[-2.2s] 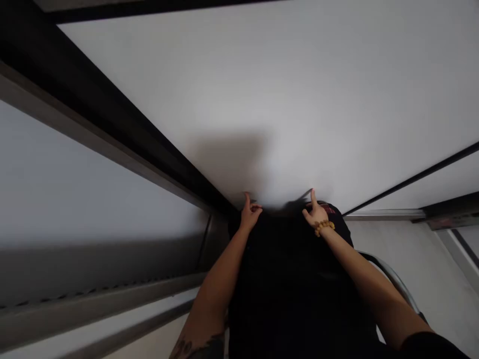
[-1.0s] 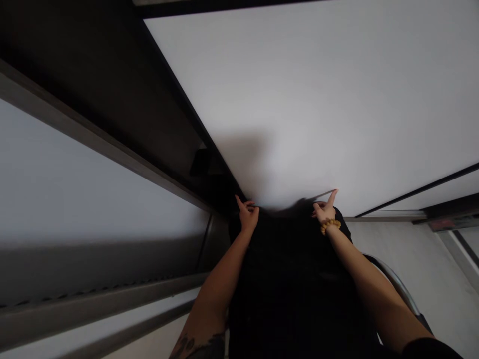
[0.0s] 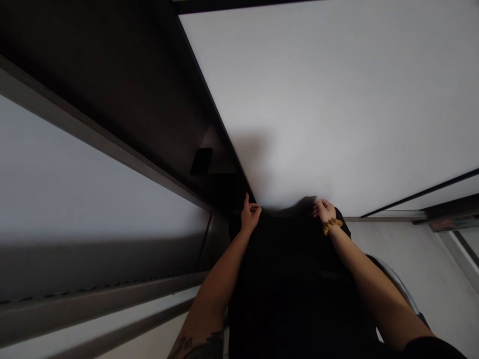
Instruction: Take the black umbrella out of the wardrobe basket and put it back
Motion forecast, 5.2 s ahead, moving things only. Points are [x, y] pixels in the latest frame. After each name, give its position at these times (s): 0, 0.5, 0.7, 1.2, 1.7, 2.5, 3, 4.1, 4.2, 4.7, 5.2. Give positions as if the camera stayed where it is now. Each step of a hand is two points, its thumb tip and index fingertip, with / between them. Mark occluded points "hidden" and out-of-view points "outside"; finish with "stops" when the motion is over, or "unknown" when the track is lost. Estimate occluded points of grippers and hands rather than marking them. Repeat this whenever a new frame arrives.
white sliding wardrobe door with wood stripe: [337, 90] [352, 89] [363, 90] [392, 87] [409, 94] [440, 109] [468, 125] outside stops
white perforated plastic basket: hidden [270, 140] [270, 140] [270, 140] [270, 140] [270, 140] [270, 140] [270, 140] [270, 140] [270, 140] [278, 133]
folded black umbrella: hidden hidden hidden hidden hidden hidden hidden [342, 175] [348, 123] [321, 114] [263, 99]
left hand: [259, 207]/[247, 192] [263, 212]/[254, 193] [265, 214]/[258, 193] [268, 218]/[266, 198] [265, 220]/[269, 207] [265, 219]/[270, 211] [271, 224]/[275, 221] [323, 190]/[326, 161] [330, 146]/[333, 113] [316, 127]/[315, 107] [282, 120]/[261, 103]
right hand: [314, 198]/[315, 205] [306, 208]/[307, 204] [300, 213]/[300, 200] [276, 216]/[263, 204] [288, 212]/[278, 203] [307, 212]/[306, 202] [316, 212]/[318, 202] unknown

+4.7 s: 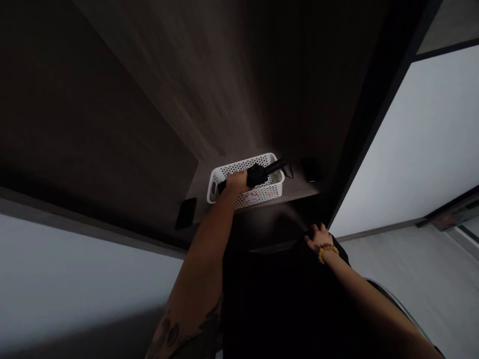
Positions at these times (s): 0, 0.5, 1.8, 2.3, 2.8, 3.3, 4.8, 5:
white sliding wardrobe door with wood stripe: [423, 140] [423, 140] [423, 140] [423, 140] [423, 140] [438, 155] [359, 156] [334, 155]
white perforated plastic basket: [246, 182] [245, 183] [226, 148] [217, 146] [219, 159] stops
folded black umbrella: [253, 177] [230, 148] [230, 148] [230, 148] [230, 148] [230, 148] [230, 148] hidden
left hand: [250, 188]/[248, 172] [218, 191]/[203, 180] [211, 145]/[202, 141] [214, 174]/[210, 167] [201, 193]/[196, 185] [202, 265]/[196, 247] [232, 310]/[189, 291] [220, 295]/[175, 292]
right hand: [305, 237]/[311, 226] [256, 201]/[261, 182] [219, 143]/[228, 134] [214, 144]/[223, 133] [219, 176]/[228, 148] [261, 239]/[312, 213] unknown

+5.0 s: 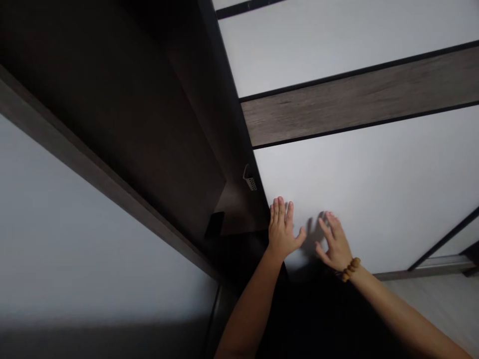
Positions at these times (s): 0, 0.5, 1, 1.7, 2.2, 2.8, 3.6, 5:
white sliding wardrobe door with wood stripe: [363, 150] [333, 150] [311, 150] [304, 152] [297, 155] [311, 155] [311, 155] [298, 162]
left hand: [299, 227]/[291, 204] [276, 224]/[270, 205] [271, 218]/[253, 205] [297, 247]/[305, 253] [300, 257]/[316, 268] [303, 249]/[319, 274] [304, 252]/[282, 242] [270, 251]/[248, 246]
right hand: [317, 242]/[320, 221] [388, 214]/[415, 195] [388, 217]/[407, 196] [375, 229]/[388, 207] [366, 238]/[378, 216] [364, 237]/[364, 259] [354, 251]/[354, 237] [316, 247]/[322, 228]

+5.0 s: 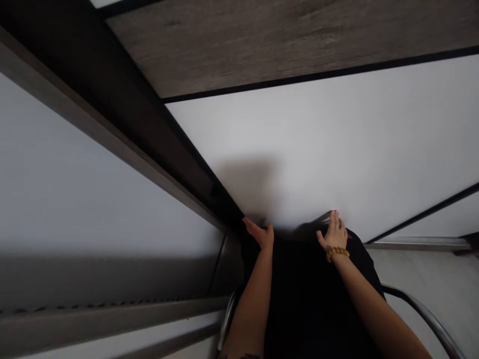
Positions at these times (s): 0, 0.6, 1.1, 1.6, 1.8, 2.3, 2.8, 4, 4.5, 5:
white sliding wardrobe door with wood stripe: [322, 125] [330, 122] [338, 121] [360, 123] [387, 122] [418, 126] [436, 133] [349, 165] stops
left hand: [267, 224]/[244, 217] [261, 225]/[243, 214] [260, 223]/[254, 211] [270, 229]/[270, 211] [280, 231]/[279, 211] [284, 227]/[281, 208] [285, 227]/[283, 211] unknown
right hand: [319, 229]/[332, 211] [309, 228]/[313, 209] [306, 228]/[310, 210] [291, 236]/[285, 216] [292, 234]/[286, 216] [300, 228]/[306, 206] [313, 217]/[325, 201] [281, 170]/[281, 159] [273, 129]/[281, 124] [275, 127]/[280, 125]

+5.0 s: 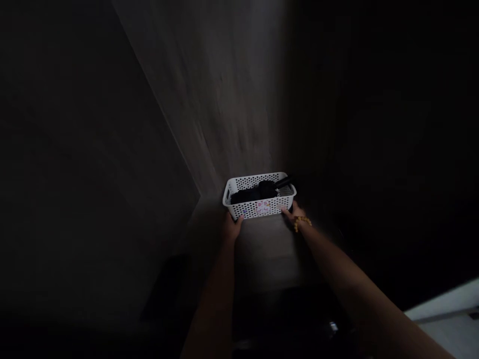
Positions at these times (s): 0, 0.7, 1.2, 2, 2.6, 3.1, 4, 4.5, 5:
white sliding wardrobe door with wood stripe: [457, 302] [457, 302] [457, 302] [457, 302] [457, 302] hidden hidden outside hidden
white perforated plastic basket: [260, 196] [301, 295] [317, 343] outside outside stops
left hand: [241, 215]/[234, 212] outside unknown
right hand: [283, 208]/[289, 203] outside unknown

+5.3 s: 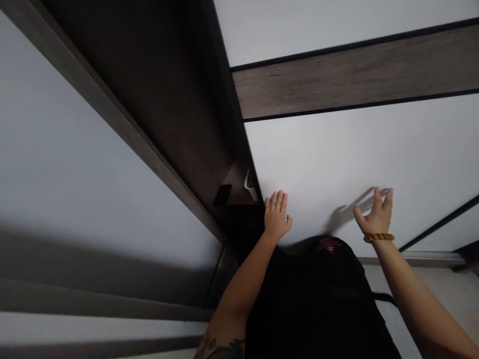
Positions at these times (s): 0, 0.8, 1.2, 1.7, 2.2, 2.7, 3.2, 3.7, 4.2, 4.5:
white sliding wardrobe door with wood stripe: [352, 135] [345, 128] [349, 130] [344, 127] [351, 134] [351, 134] [351, 134] [344, 134] [341, 140] [354, 139]
left hand: [286, 215]/[286, 194] [308, 225]/[304, 202] [306, 221]/[302, 199] [331, 228]/[317, 208] [334, 245]/[319, 221] [335, 247]/[318, 221] [318, 230]/[299, 218] [318, 230]/[299, 214] [312, 229]/[294, 213] [319, 232]/[305, 213]
right hand: [354, 207]/[377, 188] [371, 221]/[386, 202] [385, 220]/[402, 200] [382, 223]/[396, 202] [371, 242]/[369, 217] [367, 247]/[361, 223] [370, 236]/[365, 231] [360, 230]/[362, 208] [360, 230]/[360, 208] [355, 233]/[352, 211]

